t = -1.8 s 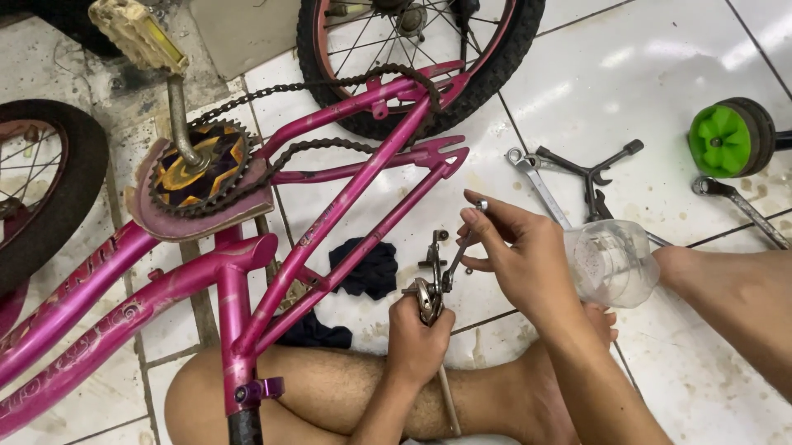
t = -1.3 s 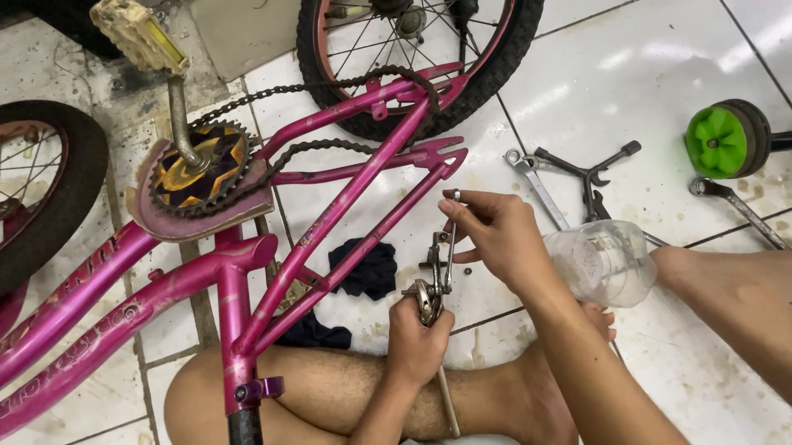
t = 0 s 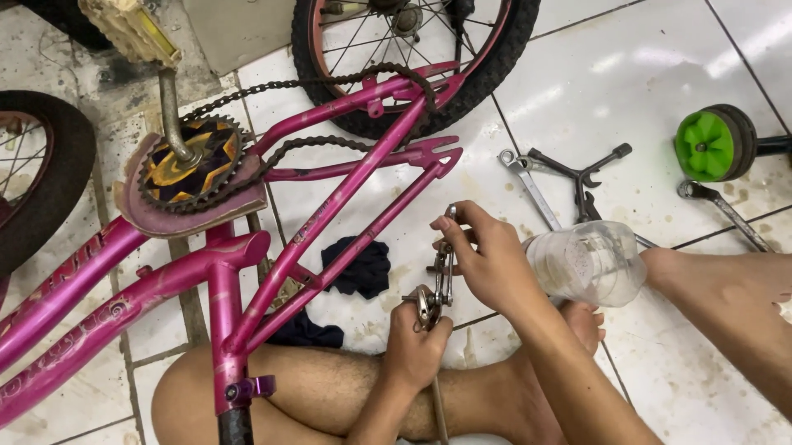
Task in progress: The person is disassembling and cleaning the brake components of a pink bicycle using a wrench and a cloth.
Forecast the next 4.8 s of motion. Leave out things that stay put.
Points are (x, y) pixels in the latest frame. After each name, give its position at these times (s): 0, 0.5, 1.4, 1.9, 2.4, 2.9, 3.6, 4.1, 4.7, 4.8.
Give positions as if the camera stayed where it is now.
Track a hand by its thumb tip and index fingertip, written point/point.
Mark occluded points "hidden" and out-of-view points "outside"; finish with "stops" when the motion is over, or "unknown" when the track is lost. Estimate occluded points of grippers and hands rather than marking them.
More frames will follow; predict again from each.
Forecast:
small silver combination wrench: (449, 257) (453, 256) (455, 273) (460, 342) (454, 356) (463, 345) (473, 338) (465, 323) stops
adjustable wrench: (433, 365) (433, 363) (431, 366) (435, 371) (433, 374) (431, 374) (444, 380) (442, 364) stops
metal brake caliper: (439, 277) (442, 281) (440, 291) (441, 289) (437, 292) (436, 289) (450, 296) (440, 280) stops
left hand: (443, 322)/(440, 329) (444, 322)/(443, 330) (442, 328)/(442, 328) (445, 328)/(440, 337) (440, 333)/(440, 341) (442, 332)/(440, 337) (453, 336)/(458, 320) (454, 305)/(455, 304) (457, 303)/(458, 302) (461, 305)/(460, 304)
right hand: (440, 223)/(440, 224) (431, 261)/(449, 240) (432, 281)/(434, 242) (475, 375)/(452, 368) (449, 422)/(443, 416) (487, 405)/(473, 407) (477, 363)/(462, 342) (470, 351)/(467, 322) stops

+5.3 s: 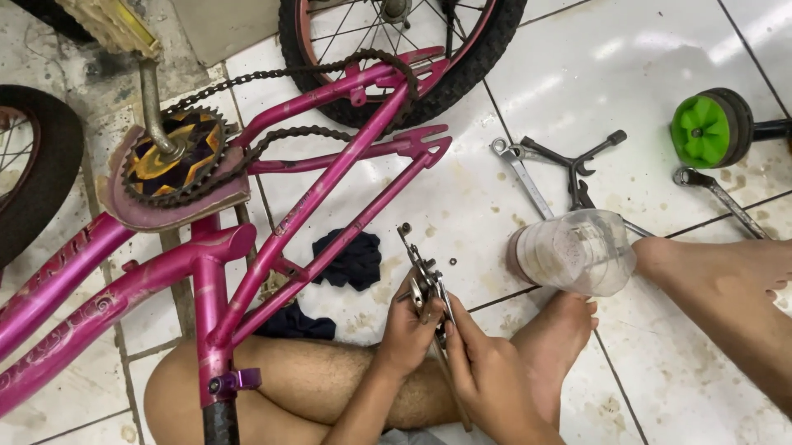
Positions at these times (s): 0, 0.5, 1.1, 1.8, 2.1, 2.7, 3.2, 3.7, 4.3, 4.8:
small silver combination wrench: (448, 308) (446, 309) (441, 295) (440, 278) (437, 274) (435, 249) (431, 247) (430, 255) (432, 268) (440, 321)
adjustable wrench: (439, 350) (430, 358) (409, 362) (386, 364) (387, 368) (404, 367) (412, 363) (414, 362) (419, 366) (413, 369)
metal brake caliper: (422, 269) (418, 271) (413, 273) (409, 281) (411, 287) (421, 281) (421, 280) (422, 282) (426, 291) (418, 290)
left hand: (444, 300)/(442, 274) (418, 304)/(440, 308) (391, 292)/(422, 307) (370, 296)/(408, 316) (379, 302)/(409, 327) (422, 301)/(428, 315) (428, 293)/(435, 305) (444, 326)/(433, 294) (441, 327)/(436, 318) (436, 325)/(434, 315)
right hand: (452, 339)/(451, 299) (452, 330)/(455, 298) (447, 316)/(456, 331) (458, 264)/(464, 270) (442, 227)/(444, 245) (420, 217)/(428, 211) (420, 206)/(419, 201) (419, 209)/(419, 196) (423, 238)/(422, 219) (453, 364)/(457, 351)

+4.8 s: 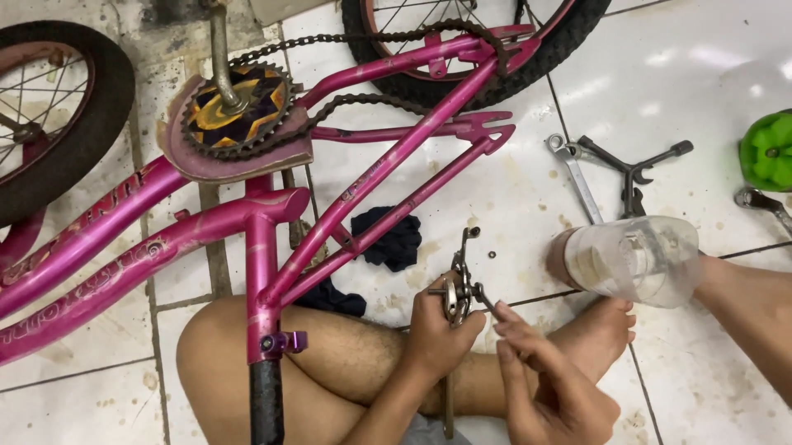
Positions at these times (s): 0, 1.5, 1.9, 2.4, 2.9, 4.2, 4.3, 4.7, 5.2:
small silver combination wrench: (491, 309) (479, 339) (479, 318) (492, 285) (492, 286) (551, 286) stops
adjustable wrench: (449, 355) (449, 355) (448, 365) (447, 365) (450, 365) (498, 316) (505, 312) (507, 312) (516, 308)
metal brake caliper: (462, 277) (452, 273) (452, 276) (450, 277) (461, 281) (471, 256) (474, 252) (474, 255) (500, 247)
left hand: (476, 314)/(475, 304) (470, 304)/(472, 292) (460, 307)/(463, 294) (453, 300)/(461, 299) (474, 316)/(471, 310) (490, 306)/(492, 307) (486, 294)/(489, 308) (499, 316)/(503, 306) (502, 311)/(486, 262)
right hand: (501, 354)/(509, 341) (468, 398)/(473, 346) (475, 347)/(471, 328) (501, 292)/(498, 269) (492, 291)/(484, 272) (497, 318)/(494, 358) (494, 307)/(490, 349) (499, 314)/(493, 340) (507, 317)/(508, 336)

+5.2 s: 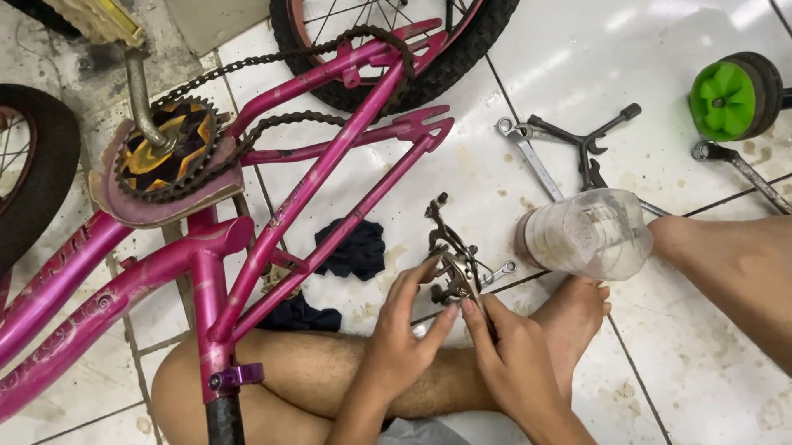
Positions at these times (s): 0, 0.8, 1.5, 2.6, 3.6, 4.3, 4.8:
small silver combination wrench: (494, 277) (494, 277) (476, 296) (465, 233) (440, 213) (421, 248) (442, 304)
adjustable wrench: (474, 303) (435, 307) (427, 307) stops
metal brake caliper: (450, 244) (437, 251) (438, 259) (433, 261) (438, 260) (436, 271) (437, 261)
left hand: (456, 308)/(438, 261) (443, 303)/(444, 296) (438, 304)/(438, 301) (436, 296)/(440, 312) (440, 290)/(443, 305) stops
right hand: (468, 313)/(474, 331) (429, 371)/(433, 314) (480, 274)/(511, 294) (468, 230)/(466, 214) (437, 211)/(434, 201) (429, 261)/(422, 241) (460, 332)/(440, 317)

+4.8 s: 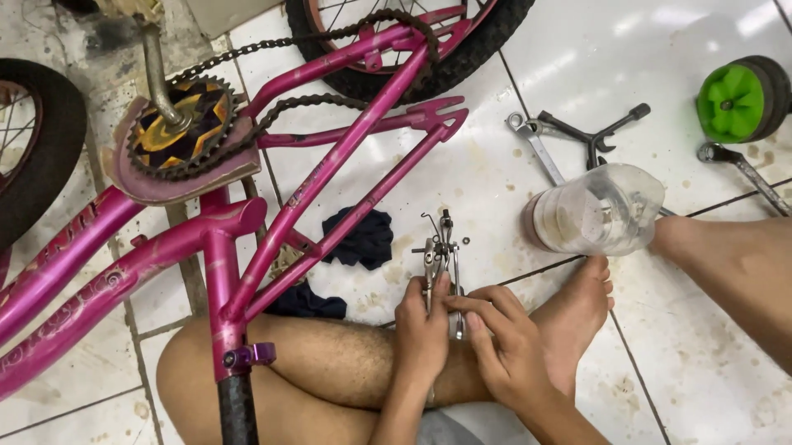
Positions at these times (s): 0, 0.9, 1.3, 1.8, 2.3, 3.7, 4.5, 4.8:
small silver combination wrench: (458, 287) (461, 278) (480, 259) (459, 249) stops
adjustable wrench: (429, 297) (428, 300) (408, 297) (412, 288) (418, 285) (483, 296) (471, 316) (473, 308)
metal brake caliper: (444, 250) (443, 250) (431, 253) (439, 246) (439, 248) (439, 252) (424, 265) (425, 265)
left hand: (444, 279)/(445, 291) (448, 282)/(448, 295) (419, 299)/(419, 301) (422, 287)/(418, 279) (426, 283)/(419, 280) (448, 325)/(425, 279) (433, 266)/(444, 252) (435, 265)/(446, 248)
right hand: (468, 319)/(449, 304) (467, 307)/(464, 299) (489, 282)/(485, 275) (433, 303)/(434, 286) (431, 305)/(430, 288) (468, 281)/(462, 304) (462, 294)/(441, 287) (458, 295)/(443, 282)

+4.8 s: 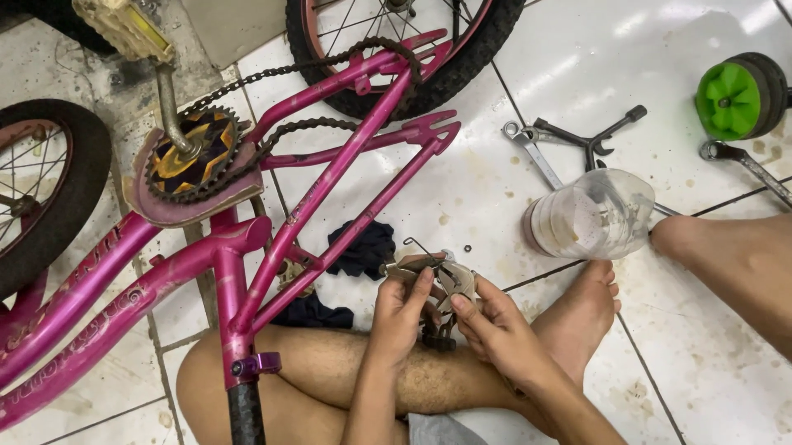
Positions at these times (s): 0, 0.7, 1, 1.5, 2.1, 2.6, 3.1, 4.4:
left hand: (433, 274)/(444, 258) (427, 273)/(444, 262) (427, 271)/(441, 260) (423, 271)/(438, 259) (430, 272)/(438, 261) (432, 272)/(444, 263) (435, 268)/(444, 259) (395, 274)/(362, 240)
right hand: (457, 302)/(443, 291) (456, 308)/(451, 315) (453, 304)/(458, 316) (448, 305)/(454, 313) (452, 303)/(443, 304) (456, 306)/(447, 307) (454, 301)/(449, 306) (470, 291)/(458, 295)

